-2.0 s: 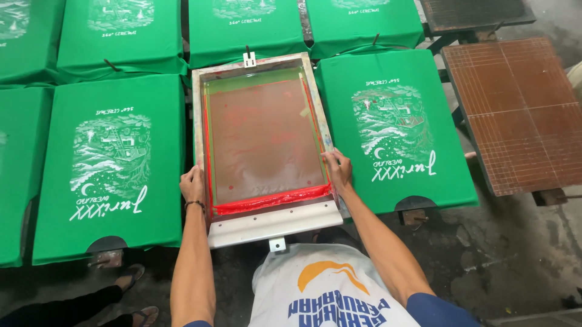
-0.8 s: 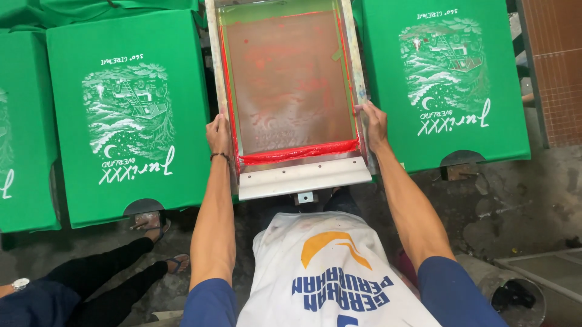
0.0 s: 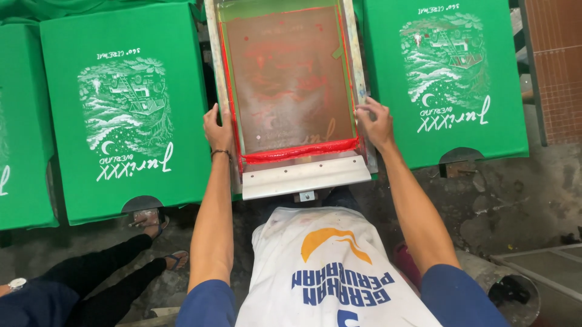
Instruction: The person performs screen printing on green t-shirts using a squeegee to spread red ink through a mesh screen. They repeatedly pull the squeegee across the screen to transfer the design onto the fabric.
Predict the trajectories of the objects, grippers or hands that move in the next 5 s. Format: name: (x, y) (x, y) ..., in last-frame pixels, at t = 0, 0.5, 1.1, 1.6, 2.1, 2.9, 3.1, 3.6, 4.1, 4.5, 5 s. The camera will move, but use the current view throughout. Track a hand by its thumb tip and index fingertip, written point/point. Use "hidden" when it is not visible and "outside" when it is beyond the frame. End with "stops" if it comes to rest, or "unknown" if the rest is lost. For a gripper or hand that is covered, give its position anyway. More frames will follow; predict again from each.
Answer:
squeegee with aluminium handle: (306, 175) (295, 173) (295, 137) (303, 160) (307, 160) (288, 50) (285, 49) (288, 66) (293, 98) (299, 128) (306, 146)
left hand: (226, 110)/(217, 103) (261, 121)/(257, 109) (261, 146)/(255, 141) (268, 168)/(267, 164) (269, 170)/(270, 164) (249, 63)/(242, 59) (247, 60)/(240, 59) (251, 75)/(243, 72) (256, 111)/(247, 105) (260, 138)/(253, 134) (266, 154)/(261, 151)
right hand: (358, 111)/(357, 107) (336, 183)/(326, 166) (328, 138)/(343, 132) (335, 161)/(346, 155) (337, 162)/(348, 154) (317, 49)/(332, 41) (314, 49)/(327, 38) (319, 57)/(329, 60) (321, 100)/(335, 92) (330, 127)/(343, 121) (336, 148)/(346, 138)

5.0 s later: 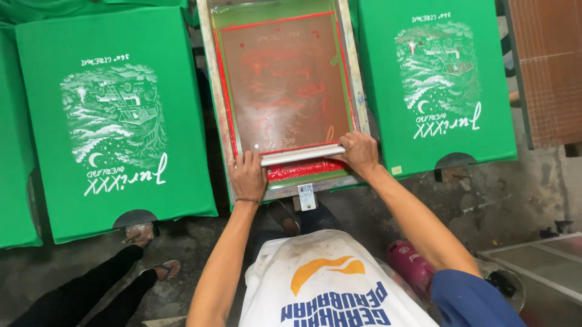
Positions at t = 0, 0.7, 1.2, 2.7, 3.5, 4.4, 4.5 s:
squeegee with aluminium handle: (303, 155) (285, 60) (281, 64) (295, 128) (299, 151) (302, 174) (300, 174)
left hand: (263, 165)/(258, 162) (242, 67)/(238, 66) (239, 71)/(233, 70) (254, 141)/(249, 134) (258, 166)/(255, 158) (277, 192)/(265, 180) (268, 178)/(258, 170)
right hand: (332, 156)/(342, 147) (315, 60)/(326, 53) (307, 60)/(325, 59) (322, 132)/(339, 122) (326, 153)/(341, 145) (329, 169)/(346, 162) (331, 152)/(341, 150)

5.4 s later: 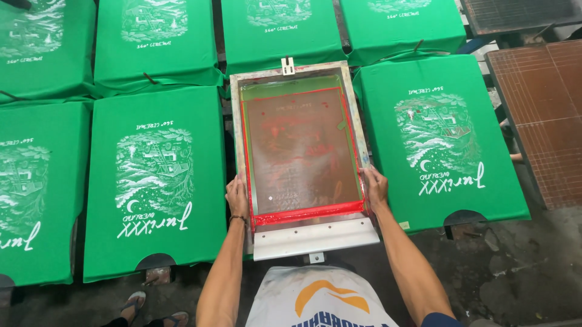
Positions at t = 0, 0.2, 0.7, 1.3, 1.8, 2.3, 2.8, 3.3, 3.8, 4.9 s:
metal-framed mesh printing screen: (302, 153) (302, 150) (299, 145) (300, 150) (288, 145) (279, 147) (287, 155) (274, 150) (259, 136) (258, 142)
squeegee with aluminium handle: (315, 237) (315, 234) (317, 227) (320, 234) (311, 232) (300, 231) (300, 239) (291, 232) (278, 219) (279, 220)
left hand: (238, 180)/(236, 174) (239, 176)/(236, 170) (239, 165)/(236, 161) (244, 172)/(239, 168) (232, 170)/(229, 165) (219, 166)/(216, 162) (220, 167)/(217, 165) (213, 168)/(210, 166) (205, 157)/(203, 155) (209, 163)/(207, 161)
right hand: (366, 168)/(359, 168) (368, 164)/(360, 164) (375, 154)/(364, 157) (375, 162)/(368, 164) (369, 159)/(360, 161) (358, 155)/(351, 158) (363, 165)/(355, 166) (347, 158)/(341, 160) (332, 148)/(326, 150) (327, 154)/(322, 156)

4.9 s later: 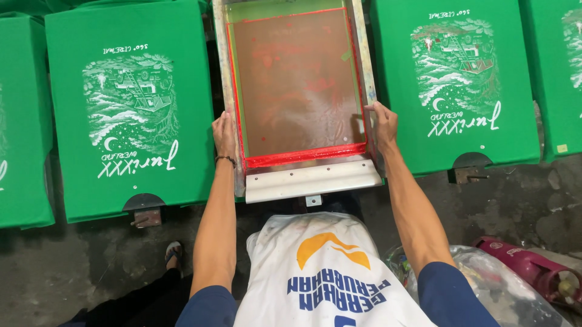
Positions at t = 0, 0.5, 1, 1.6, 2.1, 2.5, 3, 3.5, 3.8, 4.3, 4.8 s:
squeegee with aluminium handle: (312, 179) (311, 178) (307, 182) (303, 161) (307, 177) (307, 161) (298, 84) outside outside outside (292, 64)
left hand: (228, 113)/(224, 112) (238, 118)/(225, 110) (255, 129)/(248, 116) (269, 171)/(263, 164) (271, 191)/(271, 182) (271, 171)/(269, 166) (260, 97)/(253, 88) outside outside outside (257, 75)/(251, 66)
right hand: (375, 101)/(365, 104) (357, 125)/(359, 119) (344, 194)/(337, 177) (339, 163)/(349, 158) (343, 174)/(348, 172) (343, 161)/(347, 155) (337, 85)/(346, 81) outside outside outside (319, 69)/(330, 59)

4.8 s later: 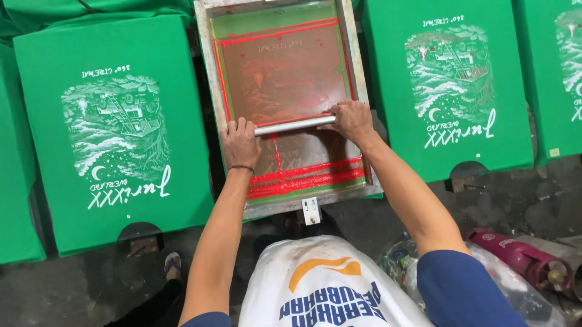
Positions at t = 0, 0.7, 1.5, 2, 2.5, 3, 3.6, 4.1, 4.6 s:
squeegee with aluminium handle: (295, 125) (296, 194) outside outside (287, 63) (300, 133) (305, 203) (304, 231) (307, 257)
left hand: (257, 137)/(251, 131) (256, 204)/(251, 200) outside outside (251, 74)/(247, 66) (264, 145)/(261, 139) (268, 215)/(266, 209) (261, 245)/(263, 237) (270, 270)/(270, 261)
right hand: (323, 128)/(334, 118) (333, 190)/(339, 183) outside outside (313, 66)/(320, 55) (329, 130)/(337, 126) (340, 199)/(345, 198) (337, 229)/(344, 226) (334, 265)/(347, 252)

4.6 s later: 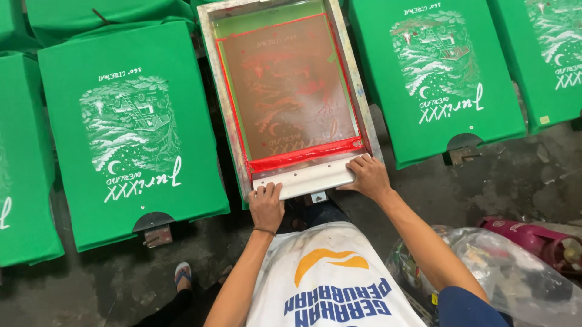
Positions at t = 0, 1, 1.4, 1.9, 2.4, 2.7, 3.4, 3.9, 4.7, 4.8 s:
metal-framed mesh printing screen: (287, 91) (314, 53) (312, 52) (312, 64) (285, 80) (231, 87) (200, 102) (202, 108) (196, 110) (194, 110)
squeegee with aluminium handle: (314, 178) (341, 147) (338, 148) (338, 162) (314, 182) (264, 193) (229, 210) (230, 213) (225, 211) (224, 210)
left hand: (281, 196)/(280, 186) (249, 96)/(239, 95) (244, 92)/(235, 93) (239, 102)/(231, 103) (208, 118)/(205, 118) (154, 128)/(156, 127) (122, 135)/(129, 137) (121, 142)/(126, 143) (121, 144)/(123, 145) (118, 145)/(121, 145)
right hand: (338, 183)/(349, 168) (391, 54)/(386, 55) (402, 46)/(386, 50) (406, 56)/(389, 59) (382, 75)/(366, 77) (329, 85)/(316, 85) (293, 104)/(283, 106) (290, 106)/(278, 109) (281, 104)/(271, 108) (277, 104)/(267, 108)

